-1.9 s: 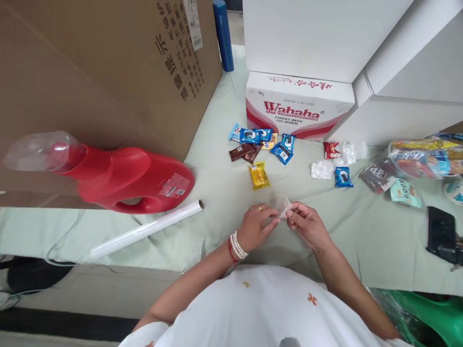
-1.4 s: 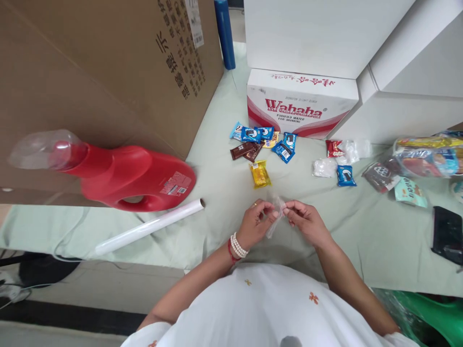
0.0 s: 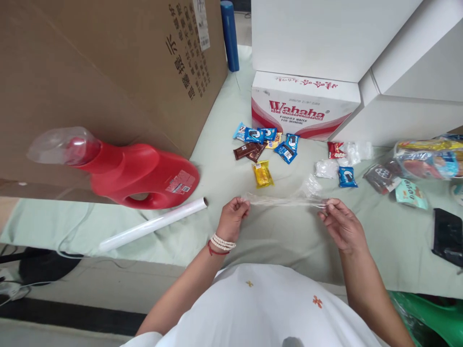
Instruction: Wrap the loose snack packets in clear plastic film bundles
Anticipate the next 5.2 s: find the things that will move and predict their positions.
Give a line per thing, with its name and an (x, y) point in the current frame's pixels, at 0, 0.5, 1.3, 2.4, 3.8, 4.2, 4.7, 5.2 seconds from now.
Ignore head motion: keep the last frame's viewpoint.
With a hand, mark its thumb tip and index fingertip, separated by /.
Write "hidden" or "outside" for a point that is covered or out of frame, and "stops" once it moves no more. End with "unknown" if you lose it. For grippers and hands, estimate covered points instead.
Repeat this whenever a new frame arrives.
clear plastic film sheet: (289, 200) (302, 193) (281, 203) (271, 207) (285, 230) (283, 223) (283, 221) (280, 215)
left hand: (251, 202)/(246, 207) (289, 215)/(284, 204) (262, 196)/(262, 205) (270, 220)/(263, 229) (274, 228)/(263, 236) (243, 207)/(243, 214) (240, 194)/(245, 203) (244, 200)/(247, 209)
right hand: (329, 204)/(329, 204) (329, 200)/(327, 202) (325, 185)/(317, 190) (284, 212)/(287, 215) (314, 215)/(316, 220) (320, 230)/(322, 234) (321, 237)/(316, 224) (300, 183)/(296, 183)

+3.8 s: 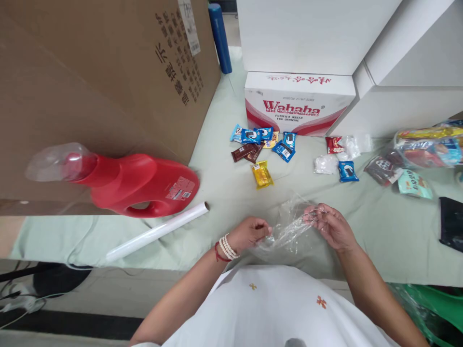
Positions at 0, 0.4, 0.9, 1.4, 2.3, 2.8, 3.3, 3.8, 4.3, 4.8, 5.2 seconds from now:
clear plastic film sheet: (288, 229) (285, 222) (285, 220) (282, 215) (287, 211) (292, 215) (290, 222) stops
pair of blue snack packets: (285, 147) (285, 147) (285, 147) (285, 147) (285, 147) (285, 147) (284, 143) (288, 138) (306, 187) (287, 218) (290, 218)
left hand: (276, 229)/(266, 237) (244, 209)/(245, 216) (241, 196)/(246, 205) (245, 202)/(249, 211) (239, 224)/(234, 210) (264, 241)/(266, 213) (259, 232)/(265, 216) (262, 234)/(266, 216) (265, 243)/(264, 212) (263, 241)/(264, 217) (251, 246)/(269, 232)
right hand: (316, 213)/(319, 218) (323, 227)/(325, 231) (324, 234)/(319, 222) (301, 181)/(296, 182) (298, 233)/(292, 216) (319, 244)/(312, 233) (278, 155)/(285, 145) (283, 136)/(298, 133) (307, 194)/(299, 178) (291, 227)/(282, 207) (306, 241)/(297, 227)

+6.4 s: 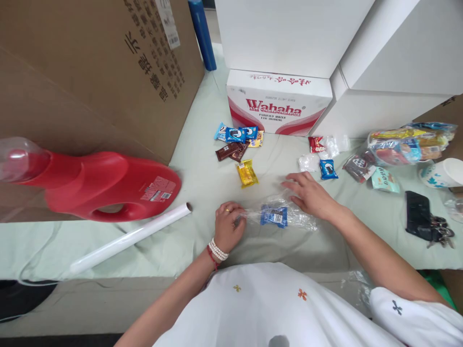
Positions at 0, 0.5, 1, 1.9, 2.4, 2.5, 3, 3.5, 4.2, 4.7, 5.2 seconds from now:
clear plastic film sheet: (279, 211) (277, 210) (278, 210) (283, 204) (274, 206) (274, 205) (281, 205) (282, 209) (290, 210) (342, 189) (356, 178)
pair of blue snack packets: (274, 215) (274, 215) (274, 215) (258, 210) (266, 205) (266, 204) (271, 205) (276, 208) (289, 210) (341, 189) (356, 178)
left hand: (243, 216)/(247, 215) (248, 210)/(244, 207) (253, 202)/(243, 180) (253, 202)/(252, 203) (251, 207)/(247, 209) (255, 207)/(255, 207) (266, 210)/(270, 207) (272, 210)/(266, 203) (276, 236)/(285, 213) (260, 228)/(265, 221) (236, 229)/(239, 222)
right hand: (290, 197)/(280, 186) (256, 187)/(254, 190) (254, 185)/(257, 191) (255, 209)/(253, 207) (265, 225)/(253, 217) (265, 226)/(253, 220) (289, 224)/(279, 217) (294, 212)/(296, 206) (296, 213)/(292, 207) (351, 191)/(344, 199) (358, 184)/(363, 179)

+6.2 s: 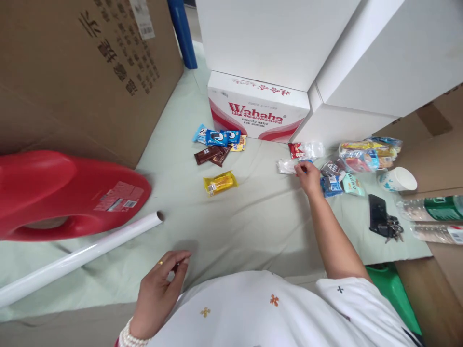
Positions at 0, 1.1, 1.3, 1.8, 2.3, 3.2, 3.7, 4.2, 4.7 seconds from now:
clear plastic film sheet: (310, 150) (320, 154) (290, 181) (260, 196) (259, 206) (241, 212) (236, 209) (231, 221) (230, 220)
left hand: (188, 259)/(191, 256) (214, 234)/(218, 234) (253, 218)/(251, 208) (264, 218)/(259, 209) (258, 217)/(252, 221) (232, 225)/(234, 226) (196, 219)/(201, 215) (199, 219)/(205, 217) (195, 213)/(194, 220)
right hand: (295, 166)/(293, 168) (328, 160)/(328, 162) (292, 191)/(296, 192) (271, 196)/(272, 198) (267, 212)/(266, 202) (246, 221)/(247, 225) (284, 201)/(287, 200) (253, 211)/(254, 217) (261, 198)/(260, 193)

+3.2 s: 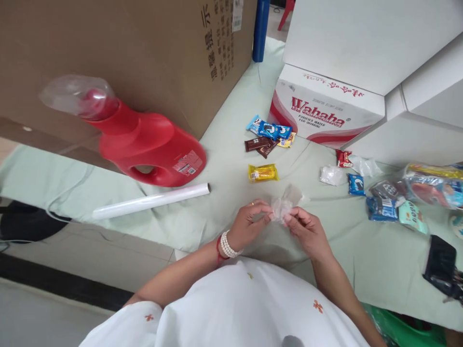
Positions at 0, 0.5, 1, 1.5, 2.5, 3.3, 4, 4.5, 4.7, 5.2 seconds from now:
clear plastic film sheet: (284, 205) (278, 201) (276, 211) (267, 210) (267, 209) (288, 196) (299, 209) (280, 211) (281, 212) (277, 205)
left hand: (273, 215)/(273, 217) (246, 199)/(246, 197) (251, 199)/(251, 200) (243, 193)/(238, 199) (255, 190)/(251, 198) (276, 198)/(271, 206) (287, 193)/(280, 200) (269, 188)/(262, 198) (270, 195)/(264, 206) (254, 194)/(248, 202)
right hand: (286, 216)/(284, 220) (327, 209)/(327, 208) (300, 208)/(296, 214) (299, 199)/(297, 193) (272, 212)/(274, 212) (303, 211)/(304, 210) (326, 228)/(322, 229) (342, 193)/(343, 196) (305, 199)/(297, 208) (299, 210)/(300, 213)

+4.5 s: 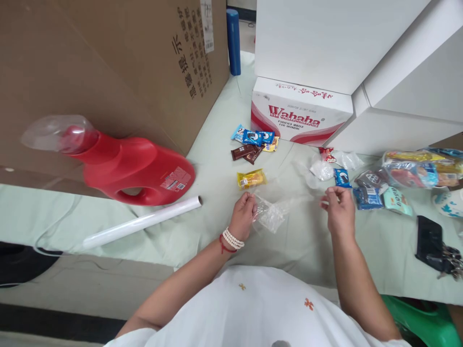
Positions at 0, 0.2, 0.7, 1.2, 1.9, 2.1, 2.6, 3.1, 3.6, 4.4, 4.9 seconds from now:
clear plastic film sheet: (271, 214) (272, 215) (268, 208) (278, 209) (284, 217) (284, 217) (284, 217) (284, 217) (284, 217) (293, 224) (292, 221)
blue cookie packets: (342, 177) (342, 177) (342, 177) (342, 177) (338, 174) (343, 180) (253, 129) (275, 175) (305, 208) (283, 225) (286, 227)
left hand: (258, 193)/(252, 204) (260, 200)/(255, 211) (245, 200)/(240, 209) (244, 200)/(237, 196) (258, 230)/(264, 213) (255, 235)/(260, 214) (259, 235)/(261, 213) (264, 237)/(257, 207) (259, 231)/(256, 205) (271, 210)/(275, 196) (262, 210)/(268, 211)
right hand: (326, 189)/(329, 191) (293, 200)/(288, 208) (289, 210)/(292, 213) (305, 205)/(310, 210) (331, 179)/(343, 176) (343, 185)/(351, 183) (255, 139)/(254, 127) (274, 186)/(275, 168) (306, 218)/(304, 199) (292, 235)/(278, 216) (293, 236)/(279, 218)

